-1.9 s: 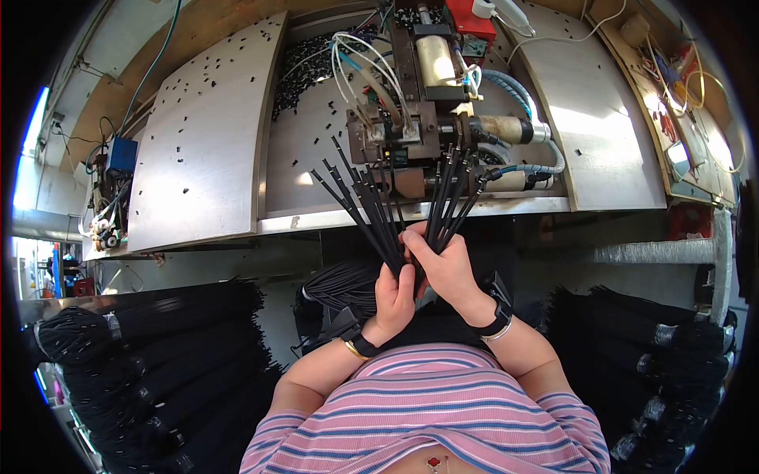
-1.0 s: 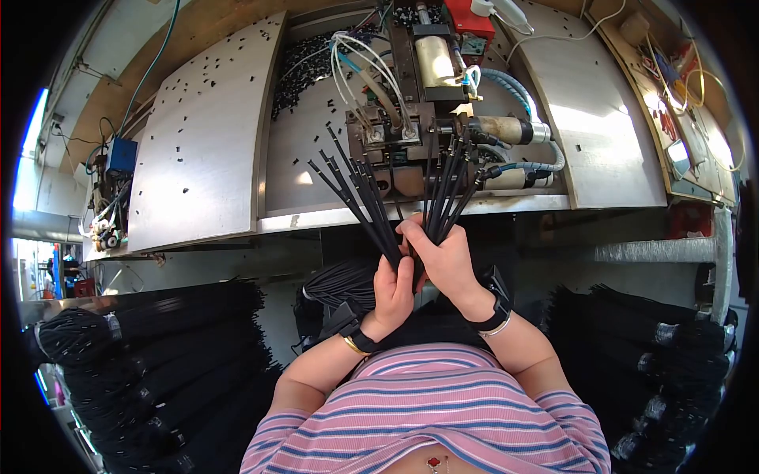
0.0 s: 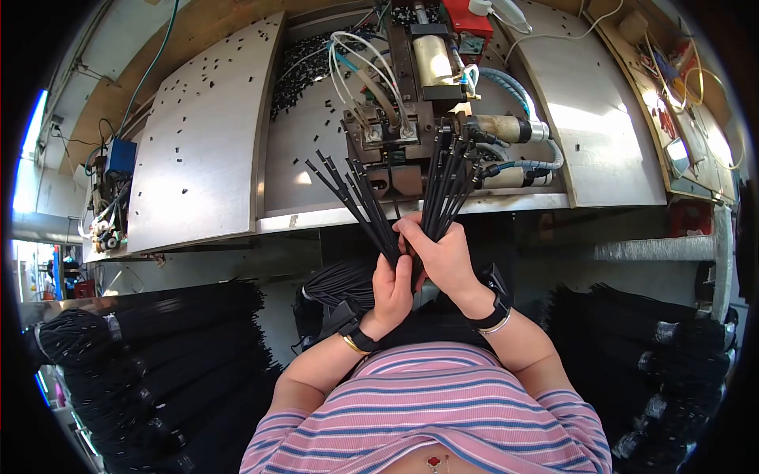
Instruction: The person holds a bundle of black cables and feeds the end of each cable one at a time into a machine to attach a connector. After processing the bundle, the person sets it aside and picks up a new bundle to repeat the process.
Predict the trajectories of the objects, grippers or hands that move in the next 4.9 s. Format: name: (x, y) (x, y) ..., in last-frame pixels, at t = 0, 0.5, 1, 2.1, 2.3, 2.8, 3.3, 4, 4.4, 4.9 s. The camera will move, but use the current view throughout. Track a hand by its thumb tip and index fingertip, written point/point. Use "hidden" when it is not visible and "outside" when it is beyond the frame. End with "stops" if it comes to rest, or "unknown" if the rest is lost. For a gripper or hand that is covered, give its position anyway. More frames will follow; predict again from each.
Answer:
bundle of black cables: (439, 211) (436, 230) (425, 234) (428, 210) (427, 208) (429, 217) (425, 211) (430, 225) (413, 218) (415, 226)
left hand: (402, 255)/(408, 239) (396, 275)/(402, 259) (389, 284)/(395, 267) (384, 258)/(394, 252) (380, 255)/(389, 249) (386, 263)/(396, 254) (384, 260)/(395, 250) (381, 267)/(393, 249) (364, 263)/(378, 244) (368, 265)/(379, 245)
right hand: (407, 222)/(399, 229) (396, 246)/(389, 245) (386, 249)/(379, 255) (390, 224)/(387, 228) (388, 220)/(385, 227) (387, 236)/(385, 231) (384, 225)/(381, 231) (387, 242)/(384, 242) (372, 234)/(369, 236) (369, 248)/(368, 245)

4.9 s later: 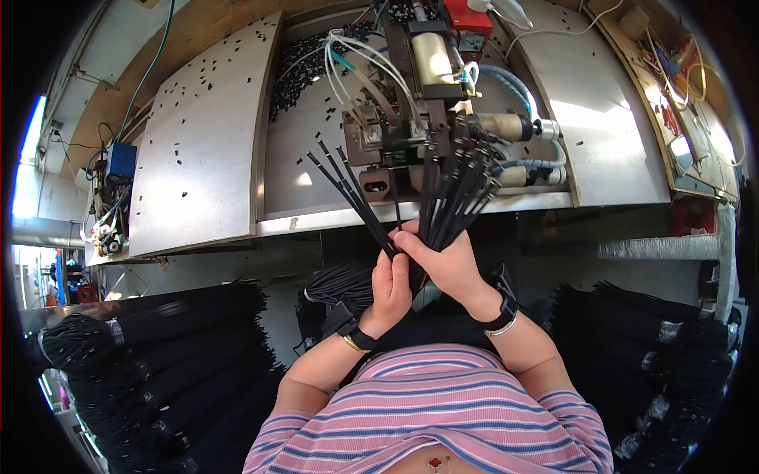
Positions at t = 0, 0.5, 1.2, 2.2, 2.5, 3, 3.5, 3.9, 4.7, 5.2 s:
bundle of black cables: (445, 213) (444, 199) (457, 220) (452, 210) (444, 196) (436, 207) (440, 213) (426, 211) (431, 213) (410, 236)
left hand: (396, 254)/(406, 234) (393, 243)/(406, 226) (404, 262)/(418, 250) (399, 253)/(413, 239) (388, 243)/(407, 230) (403, 252)/(418, 235) (395, 259)/(411, 241) (392, 259)/(403, 234) (400, 262)/(408, 247) (363, 260)/(376, 251)
right hand: (402, 235)/(398, 233) (405, 210)/(399, 217) (417, 234)/(411, 233) (409, 224)/(407, 228) (403, 211)/(400, 214) (400, 235)/(398, 230) (399, 232)/(397, 235) (392, 237)/(391, 238) (394, 229)/(392, 237) (390, 256)/(401, 252)

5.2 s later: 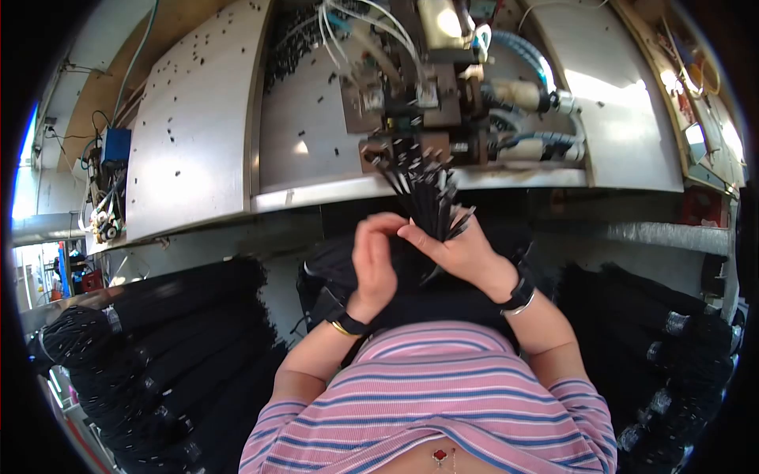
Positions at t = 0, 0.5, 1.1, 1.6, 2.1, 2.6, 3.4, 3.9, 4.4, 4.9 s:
bundle of black cables: hidden hidden (461, 281) (470, 220) (449, 181) (461, 193) (426, 146) (392, 187) (352, 194) (352, 191)
large bundle of black cables: (332, 263) (332, 263) (340, 235) (339, 219) (413, 263) (280, 239) stops
left hand: (379, 232)/(393, 223) (378, 239)/(388, 236) (415, 305)/(419, 258) (427, 269)/(428, 215) (426, 218)/(421, 203) (430, 244)/(423, 224) (469, 213)/(464, 207) (446, 228)/(447, 222) (403, 232)/(405, 226) (400, 232)/(403, 222)
right hand: (409, 228)/(420, 224) (430, 219)/(448, 205) (514, 302)/(491, 303) (548, 216)/(511, 177) (537, 250)/(501, 218) (482, 200)/(466, 177) (415, 176)/(418, 155) (446, 210)/(441, 202) (405, 195)/(398, 195) (401, 190)/(393, 194)

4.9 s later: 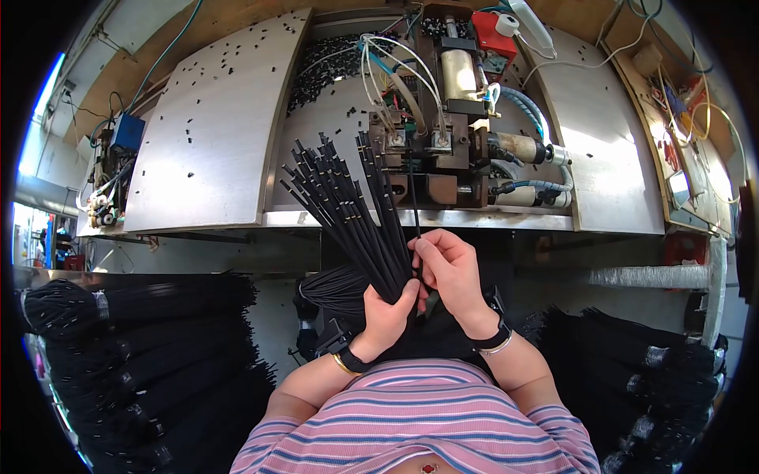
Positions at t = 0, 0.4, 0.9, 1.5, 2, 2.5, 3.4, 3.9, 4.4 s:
bundle of black cables: (371, 239) (370, 234) (364, 233) (362, 234) (351, 242) (352, 251) (352, 249) (350, 242) (339, 217)
left hand: (414, 282)/(417, 272) (415, 278)/(417, 266) (410, 275)/(411, 265) (406, 273)/(410, 264) (400, 276)/(401, 262) (402, 293)/(407, 277) (399, 288)/(403, 274) (401, 277)/(401, 263) (392, 250)/(390, 240)
right hand: (421, 243)/(413, 246) (415, 250)/(407, 251) (419, 237)/(410, 245) (404, 261)/(401, 261) (408, 257)/(406, 253) (412, 267)/(411, 264) (406, 258)/(406, 257) (406, 257)/(400, 256) (404, 216)/(394, 226)

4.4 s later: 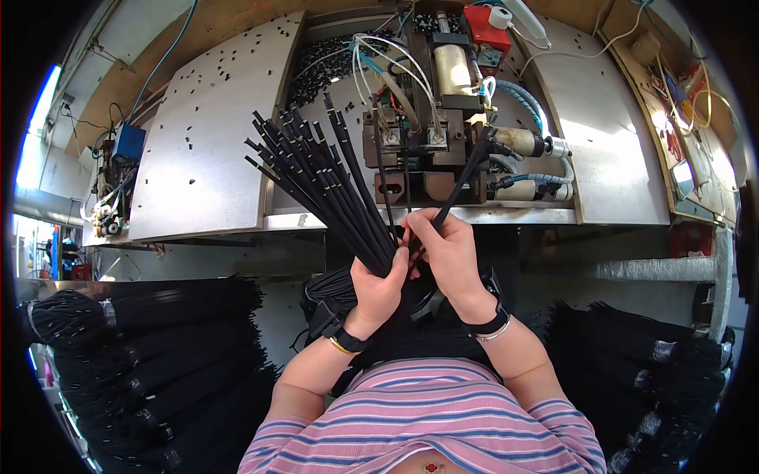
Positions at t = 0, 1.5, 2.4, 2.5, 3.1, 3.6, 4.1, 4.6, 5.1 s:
bundle of black cables: (351, 219) (370, 239) (373, 246) (373, 246) (370, 240) (364, 237) (375, 252) stops
left hand: (404, 249)/(401, 240) (415, 276)/(412, 260) (417, 284)/(412, 273) (416, 284)/(411, 272) (414, 277)/(407, 265) (409, 274)/(404, 266) (420, 292)/(416, 280) (415, 287)/(409, 277) (420, 287)/(416, 278)
right hand: (414, 216)/(405, 226) (414, 240)/(407, 244) (418, 247)/(411, 251) (419, 247)/(410, 251) (420, 239)/(414, 243) (414, 236)/(407, 241) (417, 259)/(413, 256) (412, 248)/(409, 249) (414, 266)/(409, 261)

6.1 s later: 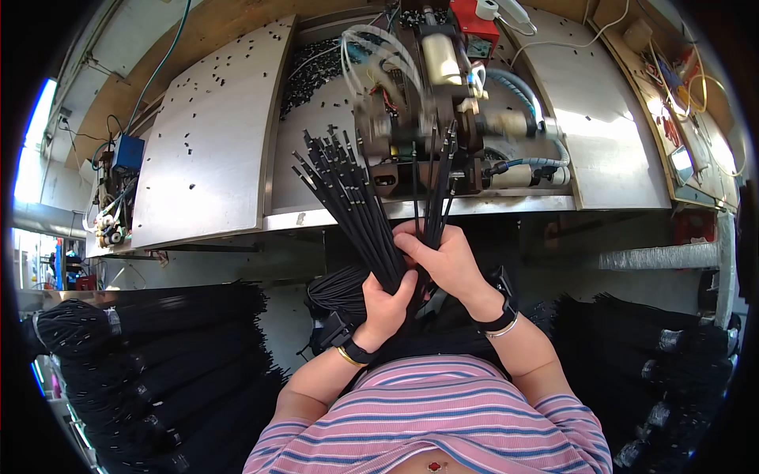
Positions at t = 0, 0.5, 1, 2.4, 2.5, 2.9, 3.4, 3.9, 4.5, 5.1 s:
bundle of black cables: (369, 233) (380, 250) (359, 242) (368, 244) (366, 243) (368, 242) (380, 253) (364, 248) (375, 251) (368, 245)
left hand: (413, 271)/(412, 262) (422, 290)/(421, 278) (406, 278)/(401, 264) (415, 281)/(411, 270) (414, 281)/(410, 268) (414, 279)/(410, 267) (424, 294)/(420, 280) (413, 286)/(407, 272) (419, 290)/(416, 274) (409, 285)/(410, 272)
right hand: (405, 237)/(399, 237) (418, 257)/(416, 257) (415, 236)/(410, 238) (416, 235)/(409, 241) (414, 235)/(407, 241) (410, 230)/(403, 235) (423, 254)/(418, 250) (410, 236)/(407, 240) (413, 248)/(409, 248) (410, 241)/(405, 244)

